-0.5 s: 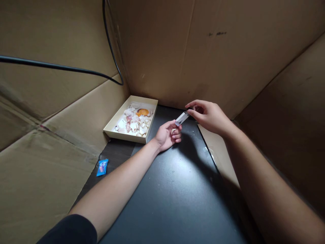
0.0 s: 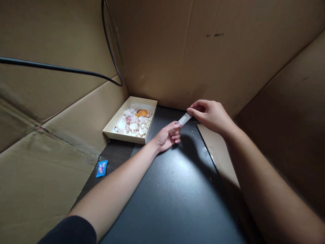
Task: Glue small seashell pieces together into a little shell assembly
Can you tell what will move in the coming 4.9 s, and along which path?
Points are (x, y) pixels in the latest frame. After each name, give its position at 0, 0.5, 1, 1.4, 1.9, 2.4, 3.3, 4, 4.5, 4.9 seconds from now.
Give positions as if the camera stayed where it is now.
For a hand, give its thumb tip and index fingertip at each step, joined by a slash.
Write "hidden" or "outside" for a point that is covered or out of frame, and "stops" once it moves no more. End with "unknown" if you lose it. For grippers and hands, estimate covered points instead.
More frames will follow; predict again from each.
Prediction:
small clear glue bottle: (184, 119) (183, 118) (183, 117) (182, 119) (182, 119) (180, 119) (177, 116) stops
black glue cap with applicator wand: (192, 111) (191, 109) (193, 105) (192, 108) (196, 102) (184, 103) (178, 102) (185, 127) (187, 127) (189, 126)
left hand: (181, 125)/(181, 127) (178, 123)/(183, 129) (177, 123)/(180, 129) (176, 123)/(179, 129) (175, 122)/(176, 130) (174, 121)/(172, 130) (173, 130)/(172, 128) (174, 129)/(173, 124) stops
right hand: (189, 110)/(190, 112) (190, 113)/(186, 109) (192, 108)/(190, 103) (188, 111)/(188, 108) (197, 104)/(193, 99) (186, 101)/(186, 103) (177, 97)/(179, 101) (186, 126)/(189, 124) stops

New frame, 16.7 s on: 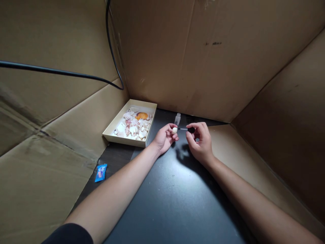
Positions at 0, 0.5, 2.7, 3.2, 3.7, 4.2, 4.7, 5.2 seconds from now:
left hand: (173, 131)/(175, 127) (173, 131)/(174, 127) (174, 133)/(174, 129) (173, 135)/(174, 129) (173, 134)/(174, 129) (173, 131)/(173, 130) (177, 128)/(178, 130) (139, 119)/(139, 118)

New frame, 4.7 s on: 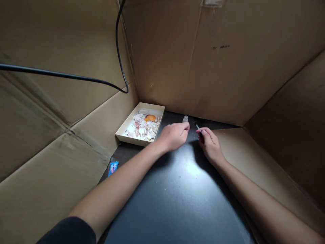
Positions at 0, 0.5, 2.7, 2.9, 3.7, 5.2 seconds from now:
black glue cap with applicator wand: (200, 132) (193, 133) hidden (199, 133) (200, 133) (189, 117)
left hand: (183, 130)/(184, 132) (148, 121)/(148, 120) (184, 137)/(183, 131) (185, 138)/(186, 132) (183, 133)/(184, 132) (182, 133)/(182, 132)

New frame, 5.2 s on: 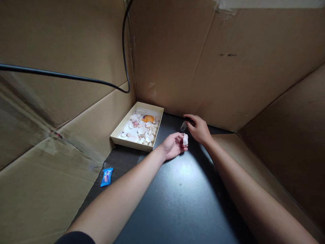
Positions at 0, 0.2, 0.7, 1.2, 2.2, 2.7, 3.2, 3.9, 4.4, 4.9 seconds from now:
small clear glue bottle: (184, 125) (187, 125) (195, 134) (193, 135) (194, 135) (193, 135) (193, 134) (191, 134) (194, 136) (196, 136)
black glue cap with applicator wand: (190, 121) (194, 120) (207, 128) (205, 131) (205, 134) (204, 133) (204, 132) (204, 135) (210, 136) (210, 136)
white speckled knobbly seashell: (185, 140) (184, 141) (185, 148) (184, 146) (185, 147) (185, 147) (186, 147) (185, 146) (186, 147) (187, 144)
left hand: (184, 138)/(184, 137) (183, 140)/(185, 135) (188, 132)/(190, 141) (188, 132)/(194, 139) (189, 133)/(189, 140) (188, 132)/(189, 140) (188, 133)/(190, 141) (185, 129)/(190, 138) (188, 132)/(191, 138) (190, 135)/(189, 137)
right hand: (187, 122)/(183, 116) (191, 120)/(189, 114) (205, 129)/(204, 122) (206, 133)/(202, 125) (205, 132)/(200, 131) unknown

